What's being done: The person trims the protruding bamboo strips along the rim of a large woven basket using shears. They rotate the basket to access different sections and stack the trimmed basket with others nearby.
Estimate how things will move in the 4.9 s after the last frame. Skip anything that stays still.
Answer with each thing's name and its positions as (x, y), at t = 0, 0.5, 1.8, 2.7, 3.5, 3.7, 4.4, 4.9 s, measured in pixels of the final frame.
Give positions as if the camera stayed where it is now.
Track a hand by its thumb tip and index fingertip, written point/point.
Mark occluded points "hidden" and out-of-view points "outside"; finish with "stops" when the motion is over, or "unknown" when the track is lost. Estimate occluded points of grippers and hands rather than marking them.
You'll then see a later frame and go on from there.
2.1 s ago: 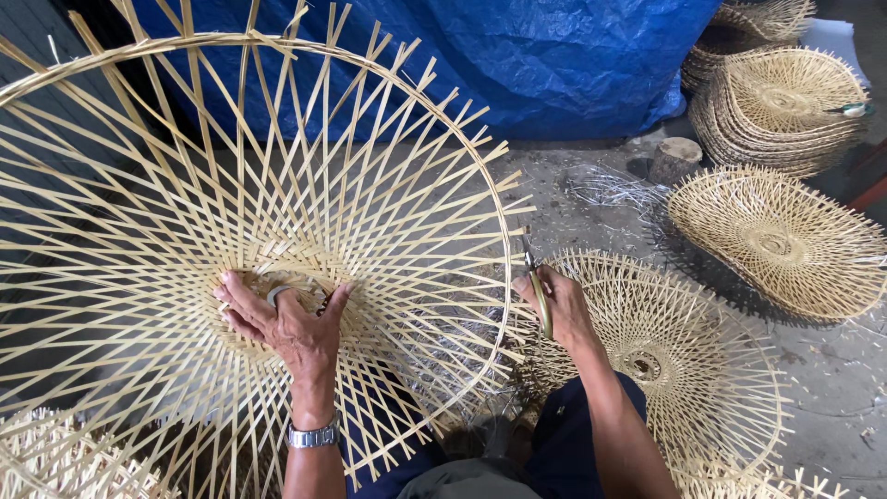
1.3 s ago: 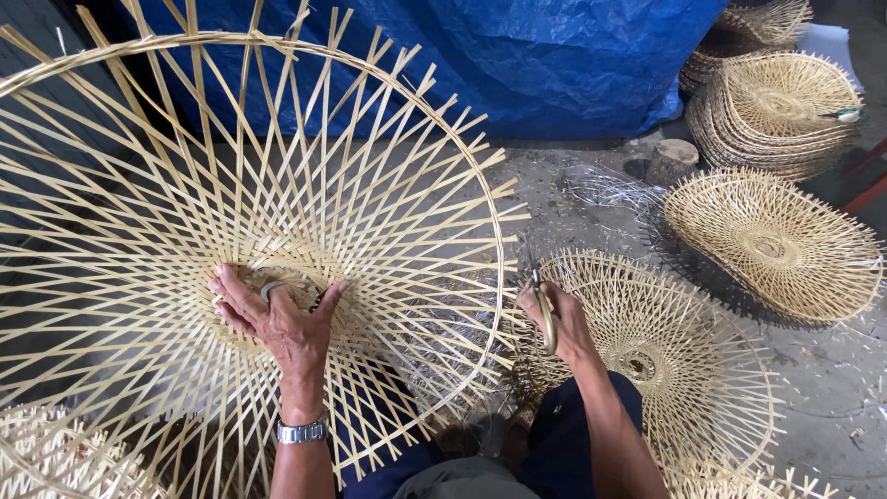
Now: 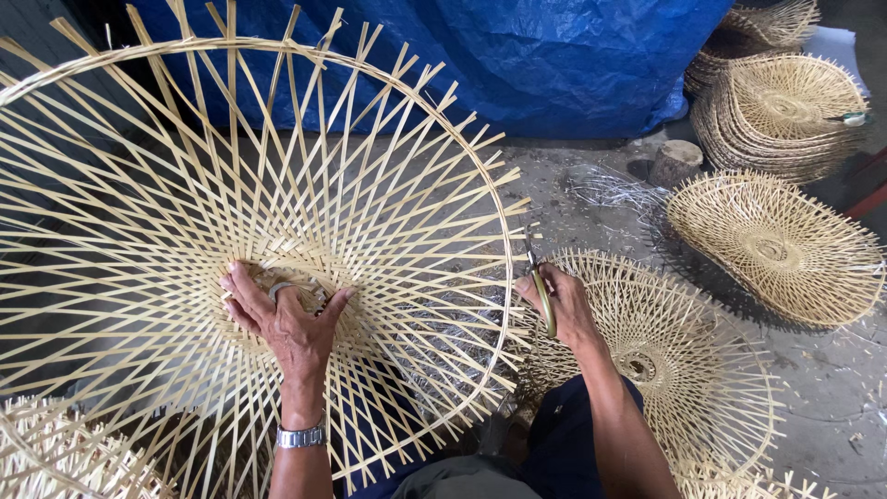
large woven bamboo basket: (281, 291) (282, 294) (285, 292) (296, 272) stops
left hand: (353, 294)/(304, 299) (354, 296)/(303, 300) (356, 297)/(306, 300) (365, 282)/(313, 273) (367, 282)/(313, 271) (365, 282)/(311, 271) (361, 286)/(312, 278) (360, 289)/(309, 281)

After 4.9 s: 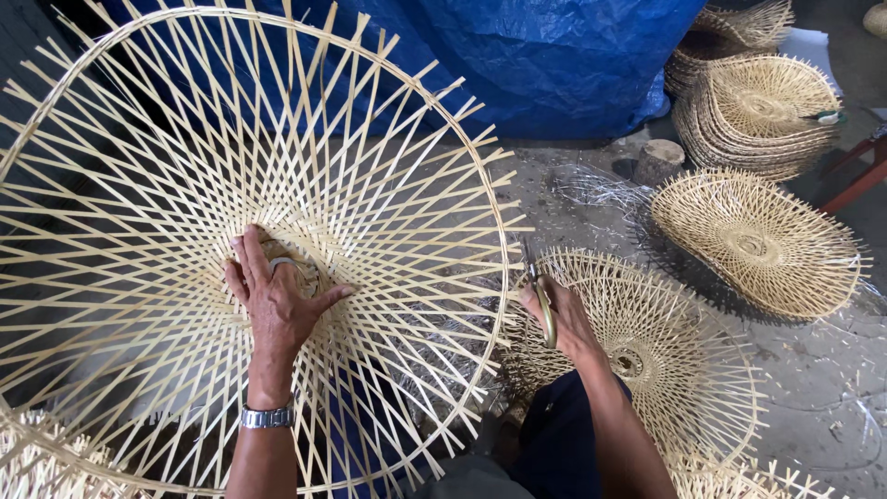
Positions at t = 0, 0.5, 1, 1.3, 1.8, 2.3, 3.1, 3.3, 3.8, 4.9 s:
large woven bamboo basket: (280, 272) (288, 273) (288, 273) (296, 263) (297, 257) (295, 257) (295, 263) (295, 262) (288, 256) (291, 263)
brass-handled shears: (539, 294) (539, 286) (540, 288) (546, 280) (548, 275) (546, 272) (565, 297) (568, 297) (574, 297) (536, 289)
left hand: (350, 290)/(299, 283) (356, 296)/(308, 280) (354, 297)/(305, 279) (362, 290)/(313, 269) (364, 289)/(315, 265) (363, 289)/(315, 267) (353, 290)/(312, 276) (354, 292)/(313, 274) (352, 286)/(308, 265) (353, 301)/(312, 265)
right hand: (526, 293)/(535, 305) (523, 283)/(530, 297) (525, 287)/(533, 299) (528, 278)/(542, 289) (529, 271)/(543, 282) (530, 269)/(547, 284) (558, 300)/(541, 316) (558, 296)/(543, 314) (567, 302)/(562, 324) (519, 287)/(533, 301)

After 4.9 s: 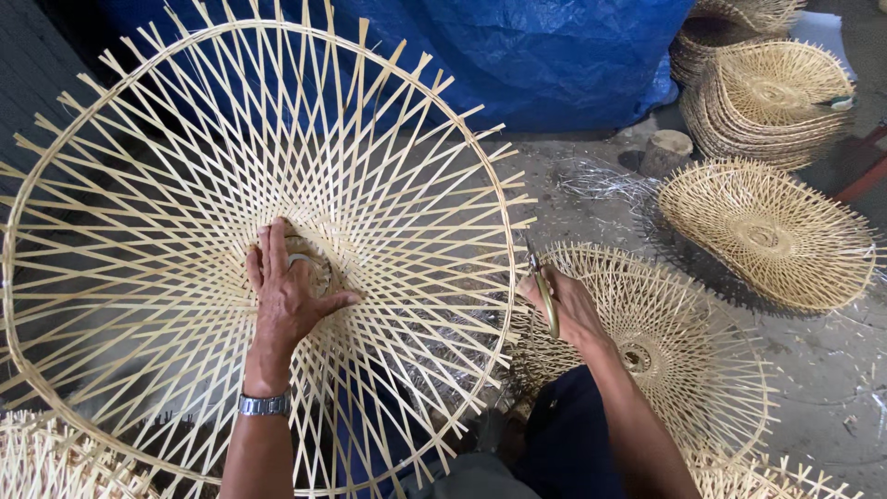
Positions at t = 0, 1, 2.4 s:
left hand: (358, 301)/(316, 266) (356, 303)/(313, 270) (379, 272)/(323, 253)

